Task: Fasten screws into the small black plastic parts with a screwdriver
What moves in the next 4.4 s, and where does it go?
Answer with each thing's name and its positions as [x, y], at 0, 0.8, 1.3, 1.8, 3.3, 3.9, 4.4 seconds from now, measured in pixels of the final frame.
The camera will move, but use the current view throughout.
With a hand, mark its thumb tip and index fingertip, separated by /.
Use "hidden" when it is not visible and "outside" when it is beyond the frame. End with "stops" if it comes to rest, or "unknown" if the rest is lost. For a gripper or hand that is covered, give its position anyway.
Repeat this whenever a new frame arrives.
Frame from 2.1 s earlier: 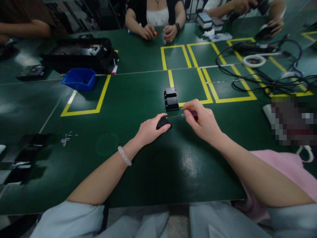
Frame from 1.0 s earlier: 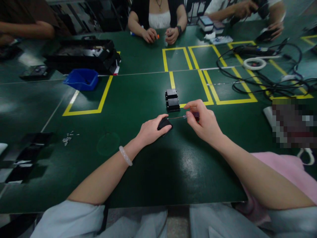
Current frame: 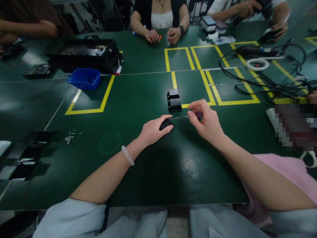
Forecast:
right hand: [188, 114]/[189, 110] [188, 115]/[189, 108] [187, 115]/[189, 109] [186, 115]/[188, 112] [187, 117]/[191, 115] stops

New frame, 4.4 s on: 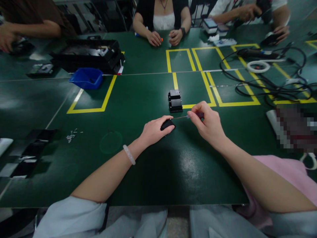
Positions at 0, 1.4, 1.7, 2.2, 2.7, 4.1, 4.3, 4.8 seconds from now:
right hand: [188, 113]/[193, 116] [188, 115]/[189, 115] [187, 116]/[189, 115] [187, 115]/[191, 116] [188, 115]/[189, 115] [187, 115]/[189, 117] [188, 116]/[187, 117] [188, 117]/[186, 116]

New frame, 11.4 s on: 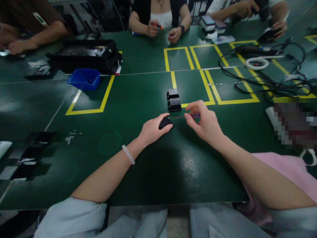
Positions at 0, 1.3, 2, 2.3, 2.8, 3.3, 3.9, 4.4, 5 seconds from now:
right hand: [186, 116]/[186, 111] [186, 117]/[186, 112] [186, 116]/[186, 112] [184, 116]/[185, 112] [185, 116]/[185, 113] [185, 117]/[186, 113] [185, 118]/[186, 115] [184, 118]/[186, 118] [186, 116]/[186, 113]

